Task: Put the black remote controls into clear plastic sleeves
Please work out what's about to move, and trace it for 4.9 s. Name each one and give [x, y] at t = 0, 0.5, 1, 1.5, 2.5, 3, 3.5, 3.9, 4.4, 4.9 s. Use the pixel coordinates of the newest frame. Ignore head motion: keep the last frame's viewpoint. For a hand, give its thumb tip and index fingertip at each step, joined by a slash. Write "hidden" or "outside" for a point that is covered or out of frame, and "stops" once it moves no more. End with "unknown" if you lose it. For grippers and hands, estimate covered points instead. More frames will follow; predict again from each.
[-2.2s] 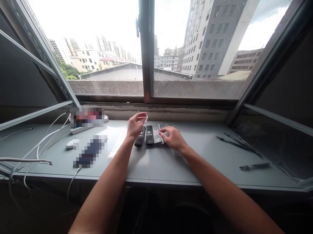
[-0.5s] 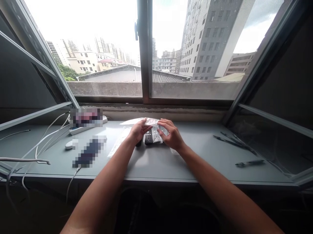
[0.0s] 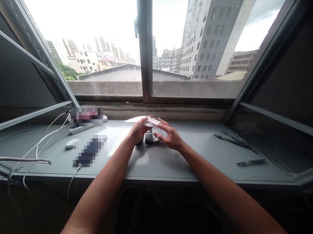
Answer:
clear plastic sleeve: [144, 121] [144, 120] [137, 120] [136, 121] [138, 120] [132, 121] [134, 121] stops
black remote control: [149, 136] [149, 136] [149, 136] [149, 136] [149, 136] [149, 136] [147, 133] [155, 134] [161, 123] [164, 123]
left hand: [148, 117]/[152, 116] [145, 115]/[151, 114] [134, 114]/[140, 111] [127, 114]/[135, 111] [140, 115]/[141, 114] [119, 115]/[125, 117] [128, 116]/[130, 117] [127, 116]/[129, 117] [128, 115]/[130, 117] [133, 115]/[134, 117]
right hand: [154, 134]/[151, 125] [153, 136]/[150, 124] [151, 141]/[147, 127] [151, 144]/[146, 128] [157, 129]/[152, 119] [149, 147]/[145, 138] [147, 146]/[145, 144] [151, 131]/[152, 133] [162, 124]/[166, 118] [166, 121]/[161, 122]

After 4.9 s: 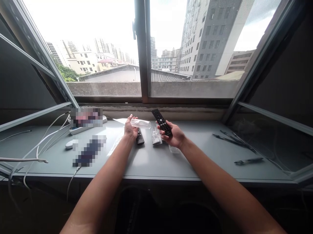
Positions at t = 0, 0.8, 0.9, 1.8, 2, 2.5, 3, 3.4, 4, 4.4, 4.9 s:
clear plastic sleeve: [134, 122] [134, 122] [134, 122] [132, 122] [132, 122] [132, 122] [131, 122] [129, 122] [131, 120] [140, 119] [136, 112]
black remote control: [162, 123] [161, 125] [160, 125] [162, 124] [166, 122] [164, 126] [158, 129] [161, 129] [157, 137] [154, 132] [149, 121]
left hand: [132, 115]/[133, 117] [130, 114]/[132, 117] [130, 114]/[132, 117] [127, 115]/[129, 117] [127, 114]/[129, 117] [127, 115]/[130, 117] [125, 116]/[128, 117] [125, 118]/[125, 117] [133, 116]/[134, 113] [147, 119]/[149, 116] [151, 120]/[151, 115]
right hand: [165, 121]/[159, 122] [161, 123]/[159, 123] [159, 125]/[158, 123] [164, 121]/[161, 124] [168, 119]/[162, 120] [164, 122]/[159, 123] [155, 129]/[156, 128] [158, 125]/[157, 126] [152, 132]/[150, 129] [152, 131]/[151, 125] [154, 129]/[154, 125]

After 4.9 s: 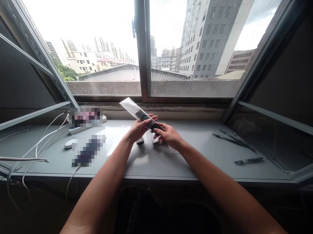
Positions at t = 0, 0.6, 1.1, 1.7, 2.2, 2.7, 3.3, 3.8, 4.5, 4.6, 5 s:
clear plastic sleeve: [135, 111] [139, 113] [148, 116] [144, 120] [147, 120] [145, 118] [149, 121] [154, 124] [151, 124] [152, 124] [152, 131]
black remote control: [148, 121] [145, 119] [149, 119] [145, 121] [146, 119] [145, 118] [149, 122] [154, 125] [152, 126] [152, 126] [152, 132]
left hand: [151, 119]/[151, 114] [148, 117]/[149, 115] [155, 121]/[156, 119] [144, 117]/[146, 112] [150, 118]/[152, 116] [148, 117]/[149, 113] [146, 116]/[145, 118] [153, 121]/[155, 122] [153, 125]/[150, 115] [153, 126]/[147, 114] [144, 120]/[145, 119]
right hand: [153, 129]/[154, 124] [153, 130]/[155, 126] [152, 134]/[154, 124] [153, 133]/[153, 126] [155, 128]/[157, 125] [154, 125]/[152, 127] [150, 132]/[150, 137] [156, 134]/[150, 133] [156, 127]/[155, 124] [153, 130]/[154, 123] [153, 135]/[151, 133]

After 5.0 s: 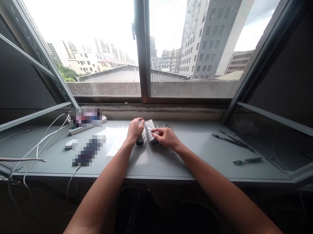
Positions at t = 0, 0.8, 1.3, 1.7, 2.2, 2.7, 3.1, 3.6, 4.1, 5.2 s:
clear plastic sleeve: [151, 131] [147, 138] stops
black remote control: [151, 133] [147, 139] stops
clear plastic sleeve: [116, 141] [116, 141] [127, 125] [148, 122] [147, 122] [147, 122] [147, 122] [150, 124] [147, 123] [136, 119]
left hand: [144, 121]/[145, 119] [139, 125]/[135, 128] [139, 122]/[133, 111] [152, 119]/[151, 113] [142, 113]/[147, 114] [143, 116]/[145, 116] [143, 115]/[145, 116] [149, 118]/[151, 118] [145, 115]/[150, 116] [126, 113]/[129, 111]
right hand: [152, 135]/[150, 133] [150, 139]/[149, 142] [151, 136]/[152, 140] [149, 137]/[149, 128] [156, 127]/[155, 126] [161, 126]/[157, 120] [157, 127]/[154, 121] [152, 132]/[150, 123] [150, 134]/[147, 125] [150, 135]/[146, 124]

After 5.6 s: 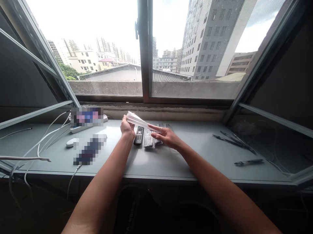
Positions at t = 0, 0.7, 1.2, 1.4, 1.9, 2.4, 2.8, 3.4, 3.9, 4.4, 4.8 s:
black remote control: [139, 136] [139, 136] [136, 135] [133, 131] [158, 120] [157, 120] [155, 120] [149, 120] [145, 127] [145, 128] [139, 125]
clear plastic sleeve: [138, 120] [134, 117] [121, 116] [121, 118] [129, 120] [131, 121] [131, 120] [129, 120] [124, 120] [129, 115] [127, 114]
left hand: [125, 115]/[129, 113] [141, 113]/[142, 113] [123, 110]/[123, 110] [122, 112]/[123, 113] [127, 114]/[129, 115] [131, 115]/[132, 116] [131, 115]/[133, 116] [127, 115]/[130, 116] [122, 115]/[125, 116] [141, 117]/[142, 116] [139, 118]/[140, 114]
right hand: [152, 135]/[148, 125] [161, 122]/[151, 123] [134, 139]/[133, 142] [134, 137]/[130, 137] [158, 119]/[156, 119] [160, 116]/[155, 118] [155, 118]/[153, 118] [146, 124]/[147, 120] [147, 127]/[144, 127] [144, 126]/[144, 122] [143, 129]/[144, 125]

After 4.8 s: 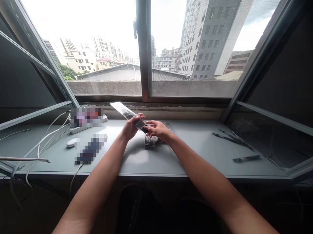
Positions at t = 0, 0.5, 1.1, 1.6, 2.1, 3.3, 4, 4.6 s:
black remote control: [139, 124] [138, 121] [140, 118] [139, 118] [133, 120] [137, 121] [139, 121] [144, 121]
clear plastic sleeve: [127, 113] [132, 115] [138, 115] [139, 117] [132, 119] [136, 121] [139, 120] [144, 120]
left hand: [139, 117]/[140, 114] [134, 114]/[134, 111] [142, 118]/[144, 114] [140, 117]/[142, 114] [132, 116]/[135, 111] [132, 115]/[137, 112] [136, 115]/[141, 112] [144, 119]/[149, 121]
right hand: [143, 128]/[144, 124] [144, 133]/[144, 126] [143, 129]/[147, 125] [143, 129]/[145, 122] [142, 128]/[144, 118] [138, 130]/[141, 136] [143, 132]/[140, 134] [148, 129]/[145, 130]

